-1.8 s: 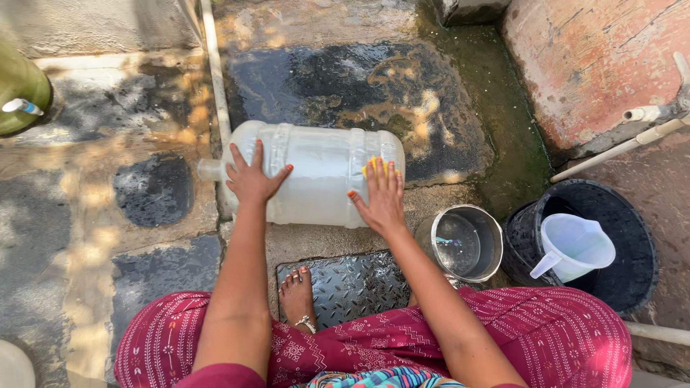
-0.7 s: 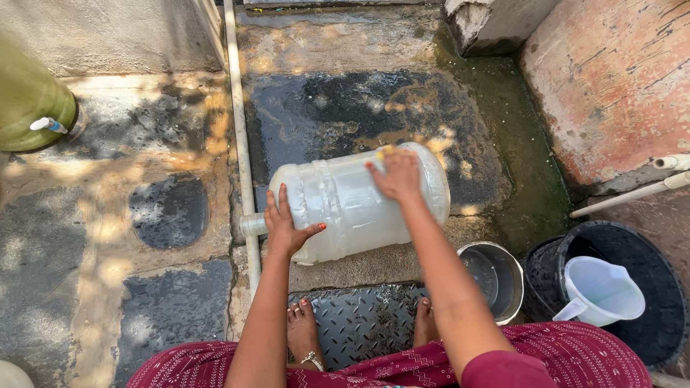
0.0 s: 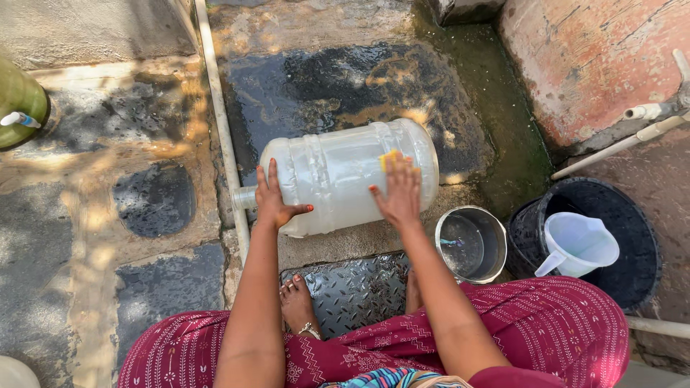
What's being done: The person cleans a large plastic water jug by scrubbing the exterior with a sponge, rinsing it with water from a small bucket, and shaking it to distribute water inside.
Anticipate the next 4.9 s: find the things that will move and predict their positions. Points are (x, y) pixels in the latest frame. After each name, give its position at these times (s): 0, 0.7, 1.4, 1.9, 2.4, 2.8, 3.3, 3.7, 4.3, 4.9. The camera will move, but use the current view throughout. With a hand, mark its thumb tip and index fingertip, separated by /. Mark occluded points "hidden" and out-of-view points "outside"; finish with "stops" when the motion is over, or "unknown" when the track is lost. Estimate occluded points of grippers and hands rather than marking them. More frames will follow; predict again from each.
large clear plastic water jug: (345, 178) (347, 176) (343, 184) (341, 182) (346, 182) (347, 179) (346, 187) (346, 183) (347, 180) (344, 193)
yellow sponge: (392, 162) (439, 167) (397, 150) (421, 154) (352, 185) (375, 172) (403, 156) (362, 160) (384, 178) (431, 155)
left hand: (312, 212)/(270, 160) (303, 212)/(272, 158) (287, 176)/(253, 173) (279, 180)/(257, 170) (281, 178)/(259, 169) (268, 181)/(254, 179) (292, 174)/(267, 164) (289, 167)/(272, 161) (284, 167)/(267, 160) (284, 176)/(267, 162)
right hand: (366, 186)/(388, 156) (412, 181)/(440, 165) (365, 164)/(397, 142) (398, 171)/(419, 149) (332, 216)/(346, 185) (433, 170)/(429, 173) (383, 163)/(404, 149) (344, 182)/(361, 155) (363, 205)/(388, 177) (407, 158)/(439, 151)

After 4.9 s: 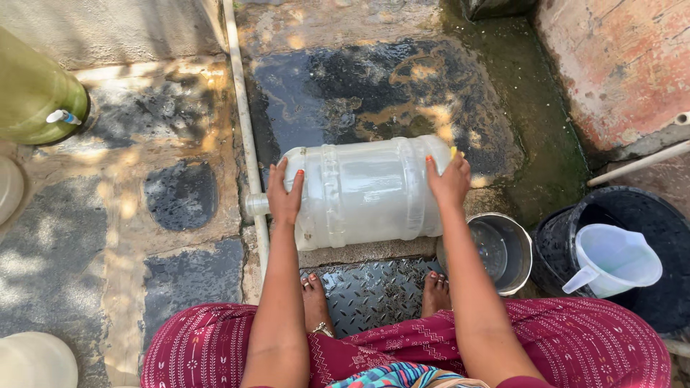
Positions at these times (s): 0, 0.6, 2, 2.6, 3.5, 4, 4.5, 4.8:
yellow sponge: (454, 153) (389, 136) (376, 173) (455, 164) (389, 168) (458, 160) (457, 158) (323, 175)
left hand: (301, 173)/(284, 159) (288, 173)/(282, 162) (284, 166)/(281, 157) (302, 175)/(267, 183) (306, 169)/(268, 180) (296, 173)/(272, 177) (303, 173)/(281, 167) (299, 172)/(286, 170)
right hand: (429, 157)/(463, 148) (359, 143)/(387, 129) (358, 204)/(377, 172) (432, 161)/(458, 166) (351, 195)/(386, 166) (416, 185)/(457, 158) (428, 161)/(460, 158) (305, 205)/(317, 175)

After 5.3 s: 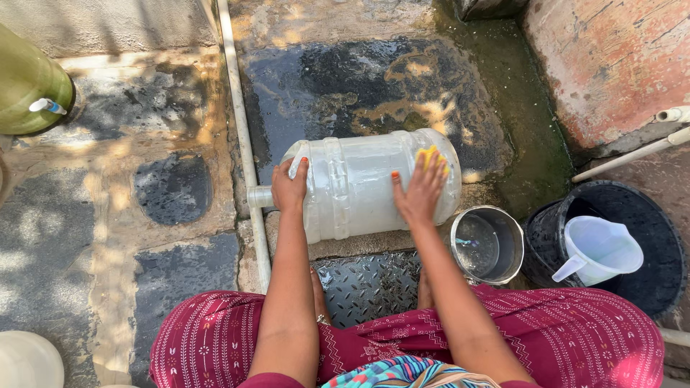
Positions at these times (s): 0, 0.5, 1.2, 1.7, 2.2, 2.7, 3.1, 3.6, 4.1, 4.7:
large clear plastic water jug: (367, 185) (367, 179) (369, 171) (374, 166) (376, 169) (367, 172) (361, 172) (365, 174) (362, 190) (364, 190)
yellow sponge: (430, 158) (441, 173) (314, 136) (347, 139) (423, 147) (463, 152) (442, 140) (418, 164) (462, 169) (357, 188)
left hand: (305, 161)/(292, 158) (307, 161)/(294, 156) (291, 159)/(295, 155) (277, 152)/(299, 154) (302, 170)/(295, 156) (299, 182)/(278, 181) (308, 163)/(274, 164) (300, 164)/(276, 165) (292, 166)/(273, 168) (304, 163)/(277, 160)
right hand: (393, 170)/(426, 149) (406, 194)/(435, 172) (298, 159)/(303, 140) (321, 171)/(336, 140) (404, 171)/(419, 147) (444, 144)/(458, 155) (438, 153)/(442, 136) (397, 185)/(422, 161) (455, 164)/(462, 176) (360, 183)/(368, 175)

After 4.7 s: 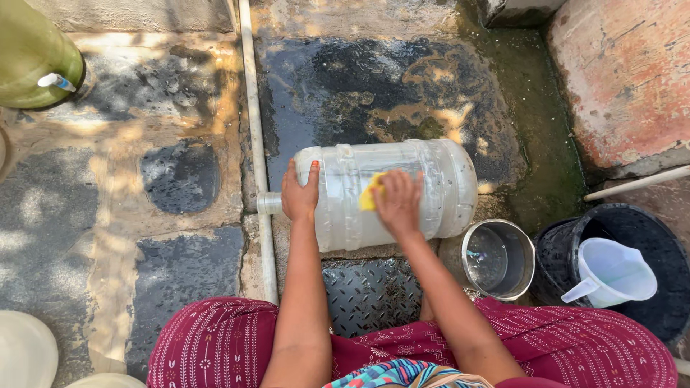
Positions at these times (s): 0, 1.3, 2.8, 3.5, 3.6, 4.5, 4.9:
large clear plastic water jug: (377, 195) (379, 194) (379, 176) (376, 186) (375, 185) (378, 169) (370, 188)
yellow sponge: (371, 193) hidden (478, 188) (353, 183) (417, 163) (480, 179) (478, 171)
left hand: (318, 166)/(290, 161) (317, 167)/(295, 161) (303, 185)/(287, 175) (311, 173)/(285, 164) (312, 173)/(285, 165) (311, 181)/(287, 173) (312, 180)/(279, 184)
right hand: (374, 188)/(383, 180) (328, 131)/(332, 141) (456, 180)/(472, 184) (336, 225)/(345, 185) (390, 183)/(414, 156) (455, 179)/(484, 167) (463, 164)/(487, 161)

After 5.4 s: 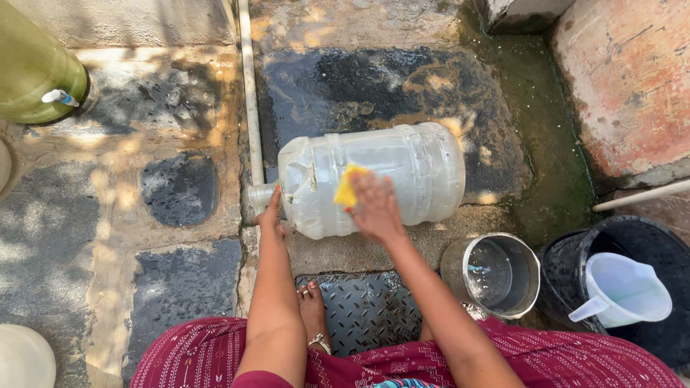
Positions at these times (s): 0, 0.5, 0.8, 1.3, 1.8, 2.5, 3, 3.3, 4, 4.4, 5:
large clear plastic water jug: (367, 180) (380, 176) (363, 159) (382, 201) (375, 201) (348, 212) (364, 212) (374, 259) (400, 226) (366, 219) (365, 250)
yellow sponge: (350, 185) (328, 176) (415, 112) (428, 202) (373, 302) (420, 294) (485, 375) stops
left hand: (279, 189)/(264, 212) (277, 166)/(283, 163) (319, 146)/(308, 118) (389, 205)/(378, 166) (397, 210)/(361, 175) (368, 188)/(335, 156) (288, 267)/(246, 213) outside outside/(17, 363) outside outside/(3, 368)
right hand: (346, 207)/(356, 174) (315, 219)/(332, 173) (413, 124)/(420, 96) (403, 143)/(394, 109) (353, 253)/(344, 228) (402, 248)/(423, 226) (492, 233)/(464, 206) (599, 237)/(556, 187) (621, 241)/(594, 180) (608, 197)/(514, 176) (638, 229)/(583, 170)

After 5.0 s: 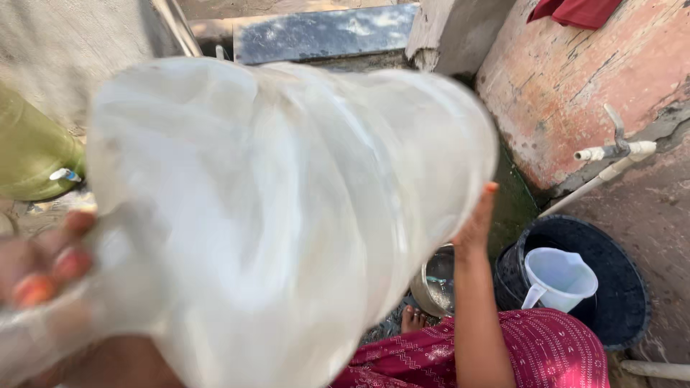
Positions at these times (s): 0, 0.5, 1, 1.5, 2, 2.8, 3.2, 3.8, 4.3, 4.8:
large clear plastic water jug: (286, 210) (301, 218) (311, 220) (307, 205) (306, 178) (373, 116) (365, 196) (371, 163) (386, 113) (370, 203)
left hand: (109, 265)/(79, 217) (203, 207)/(192, 171) (220, 181)/(212, 159) (205, 167)/(197, 148) (142, 172)/(100, 146) (180, 172)/(194, 171) (224, 185)/(227, 200) (198, 164)/(211, 184) (154, 165)/(160, 165) (230, 187)/(239, 215)
right hand: (489, 193)/(461, 167) (421, 214)/(406, 211) (420, 212)/(406, 209) (419, 201)/(404, 196) (453, 190)/(448, 183) (522, 163)/(540, 118) (474, 161)/(473, 169) (526, 155)/(496, 142) (569, 170)/(543, 131) (481, 163)/(478, 165)

